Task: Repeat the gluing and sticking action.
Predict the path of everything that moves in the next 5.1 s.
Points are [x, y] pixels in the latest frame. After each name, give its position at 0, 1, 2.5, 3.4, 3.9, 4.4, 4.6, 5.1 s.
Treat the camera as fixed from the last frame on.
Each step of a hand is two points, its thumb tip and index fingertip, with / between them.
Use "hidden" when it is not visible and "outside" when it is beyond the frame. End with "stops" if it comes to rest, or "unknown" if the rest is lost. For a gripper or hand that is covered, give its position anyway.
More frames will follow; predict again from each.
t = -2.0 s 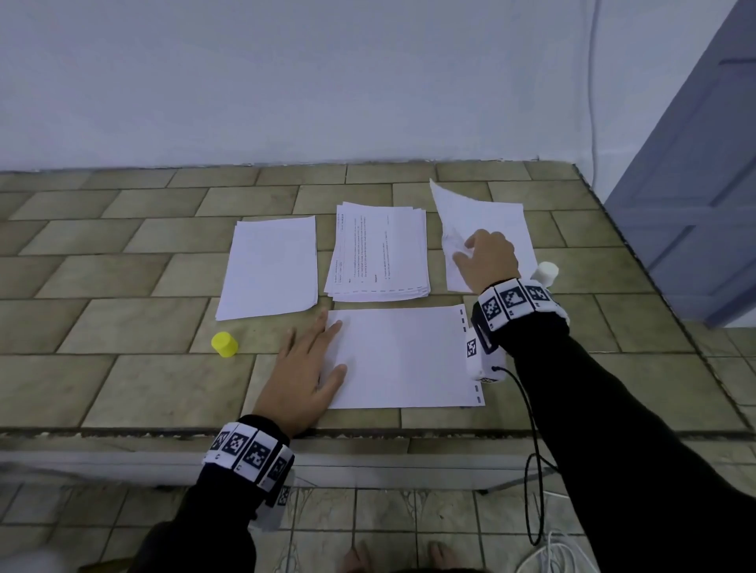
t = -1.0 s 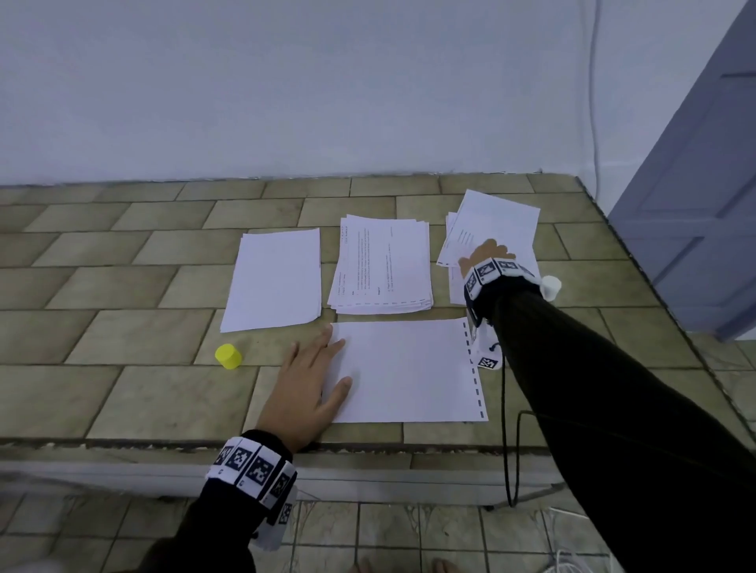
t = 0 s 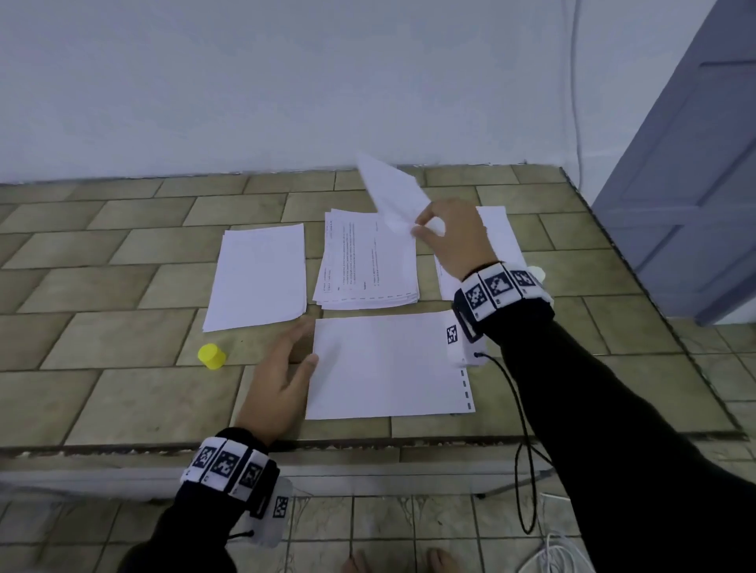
white sheet with a printed text block: [397, 194] [350, 317] [386, 360] [388, 369] stops
left hand: [311, 354]/[312, 322] [319, 325]/[291, 279] [330, 360]/[334, 343] [332, 373]/[333, 352] stops
right hand: [412, 228]/[416, 229] [437, 325]/[433, 315] [444, 365]/[441, 339] [454, 377]/[443, 346] [459, 378]/[445, 347] stops

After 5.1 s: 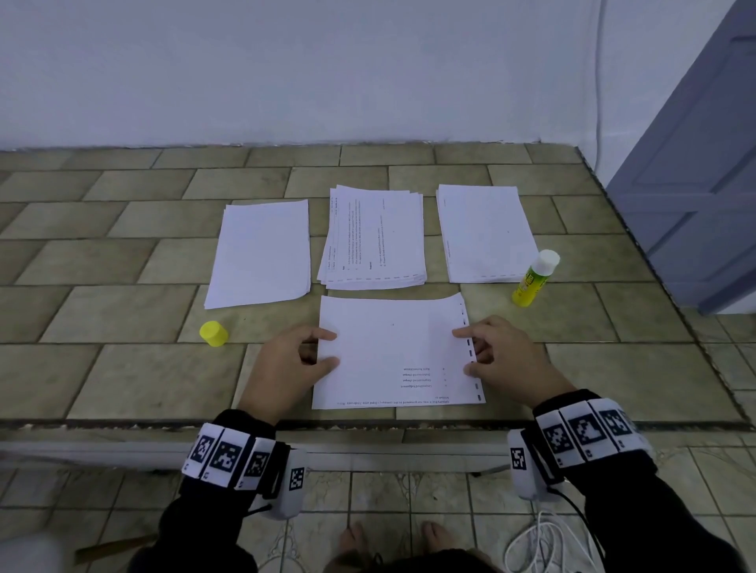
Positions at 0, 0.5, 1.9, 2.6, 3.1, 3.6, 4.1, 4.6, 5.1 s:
white sheet with a printed text block: [395, 352] [395, 352] [395, 353] [397, 353] [398, 353] [399, 354] [403, 350] [380, 211] [370, 232]
left hand: [337, 358]/[336, 335] [331, 349]/[333, 327] [354, 341]/[345, 306] [354, 341]/[336, 305] [354, 341]/[333, 306] [366, 344]/[333, 304] stops
right hand: [465, 365]/[452, 329] [468, 360]/[451, 325] [388, 344]/[405, 310] [424, 333]/[447, 297] [428, 344]/[447, 304] [442, 322]/[436, 301] [465, 289]/[457, 294] [436, 239]/[443, 234] [416, 253]/[412, 248]

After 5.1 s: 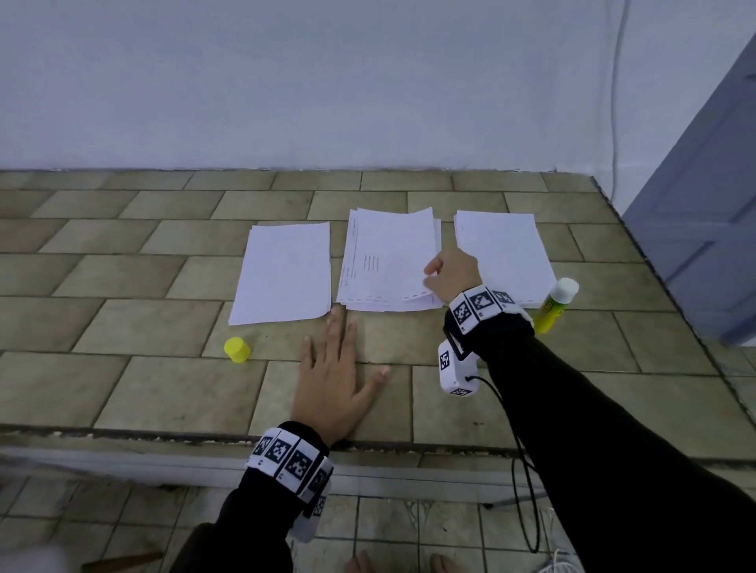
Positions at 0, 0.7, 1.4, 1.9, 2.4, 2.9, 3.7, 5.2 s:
blank white sheet with dashed edge: [283, 272] [283, 272] [286, 266] [288, 223] [424, 362] [423, 383] [418, 401] [418, 401]
yellow glue stick: [555, 306] [555, 304] [555, 302] [552, 302] [543, 301] [475, 303] [364, 304] [388, 327]
left hand: [385, 364]/[352, 319] [345, 309]/[330, 282] [320, 301]/[299, 279] [283, 233]/[267, 234] [377, 402]/[392, 368] [371, 367]/[352, 323] [376, 382]/[353, 339] [377, 382]/[352, 336]
right hand: [435, 277]/[430, 271] [489, 256]/[499, 230] [530, 295]/[564, 285] [539, 308]/[556, 295] [535, 312]/[548, 296] [464, 317]/[467, 297] [356, 320]/[369, 303] [382, 344]/[390, 325]

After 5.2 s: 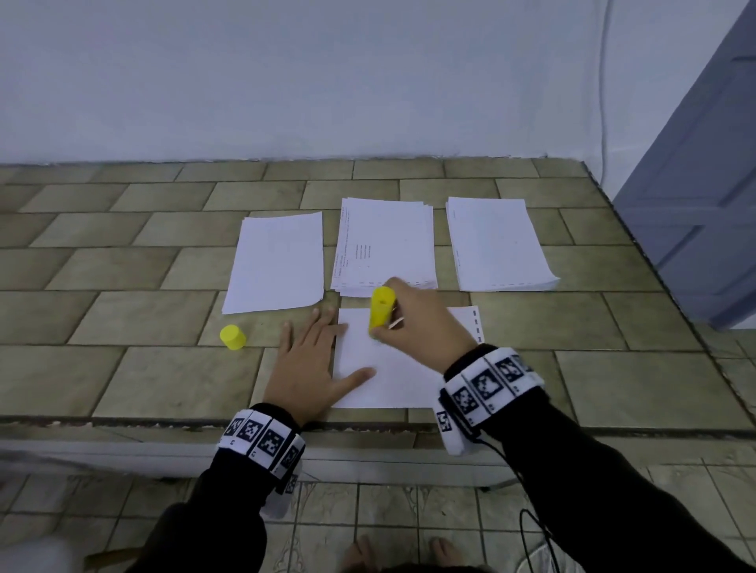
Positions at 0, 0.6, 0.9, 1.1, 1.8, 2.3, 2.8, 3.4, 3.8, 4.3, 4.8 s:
yellow glue stick: [380, 310] [406, 324] [486, 319] [474, 317] [353, 369] [477, 363] [406, 349] [349, 324] [366, 293] [402, 367] [406, 303]
left hand: [371, 365]/[346, 322] [368, 366]/[345, 323] [364, 360]/[346, 323] [344, 347]/[346, 323] [339, 351]/[344, 323] [338, 344]/[345, 323] [338, 344]/[345, 325] [337, 344]/[341, 323] [334, 343]/[343, 318] [373, 369]/[342, 318] [372, 368]/[340, 316]
right hand: [375, 327]/[382, 308] [402, 338]/[408, 329] [476, 331]/[488, 326] [464, 327]/[475, 326] [348, 385]/[350, 364] [468, 383]/[471, 374] [401, 372]/[399, 344] [347, 340]/[350, 324] [365, 313]/[367, 294] [398, 382]/[397, 364] [402, 317]/[408, 305]

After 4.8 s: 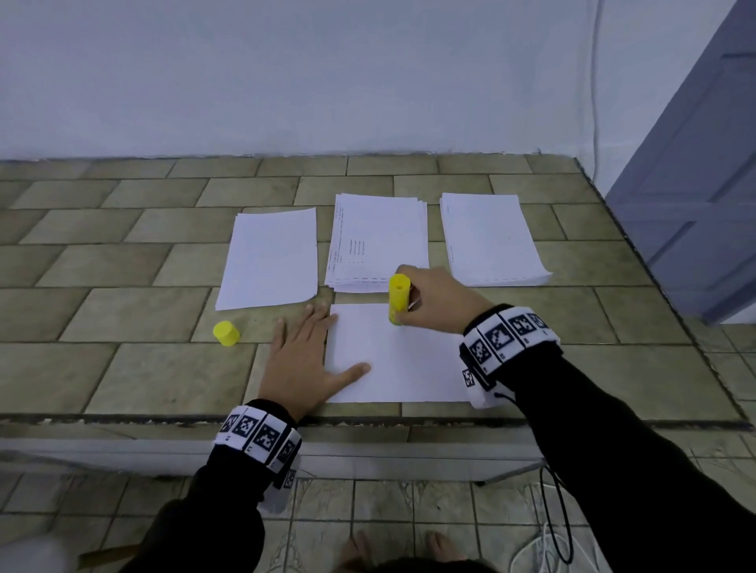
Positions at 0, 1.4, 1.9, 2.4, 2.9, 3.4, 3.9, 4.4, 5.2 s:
white sheet with small footer print: [489, 239] [489, 239] [489, 239] [489, 239] [489, 239] [489, 239] [481, 229] [455, 211] [388, 307]
yellow glue stick: [399, 298] [454, 281] [485, 304] [525, 283] [527, 280] stops
left hand: [366, 363]/[334, 312] [360, 360]/[330, 308] [361, 360]/[331, 309] [360, 359]/[330, 308] [360, 358]/[329, 309] [359, 358]/[332, 307] [358, 357]/[333, 310] [352, 347]/[334, 307] [324, 330]/[324, 293]
right hand: [396, 311]/[401, 300] [448, 300]/[450, 284] [487, 311]/[487, 296] [516, 292]/[537, 275] [482, 223]/[489, 204] [461, 269]/[470, 261] [449, 271]/[472, 262] [445, 231]/[453, 235] [435, 345]/[418, 319]

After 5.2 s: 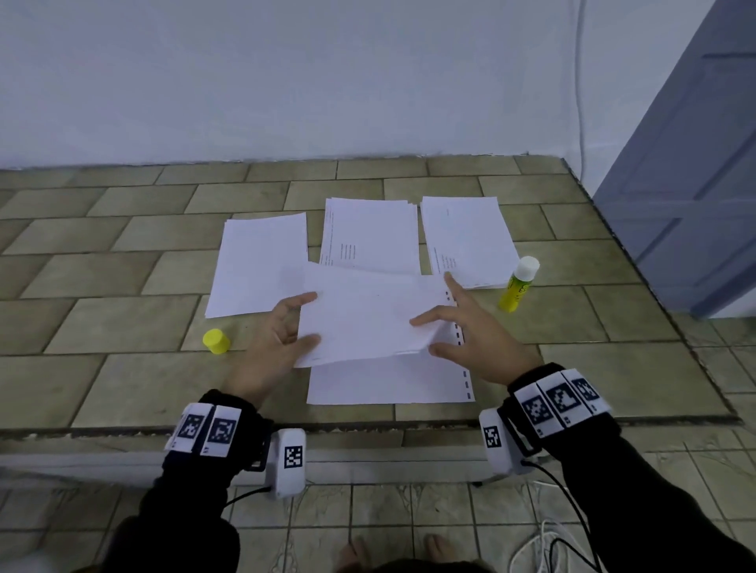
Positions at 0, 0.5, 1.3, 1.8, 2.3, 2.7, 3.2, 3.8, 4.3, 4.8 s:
white sheet with small footer print: [373, 314] [387, 335] [387, 354] [393, 352] [391, 350] [390, 349] stops
left hand: [316, 336]/[315, 298] [327, 337]/[336, 319] [338, 361]/[335, 338] [339, 362]/[336, 337] [339, 365]/[334, 340] [337, 368]/[332, 343] [356, 336]/[343, 300] [355, 347]/[343, 318] stops
right hand: [427, 348]/[410, 322] [450, 340]/[444, 323] [457, 367]/[447, 342] [457, 370]/[449, 343] [457, 370]/[448, 344] [456, 371]/[447, 345] [458, 365]/[446, 339] [377, 361]/[400, 330] [360, 366]/[380, 326] [436, 349]/[456, 324]

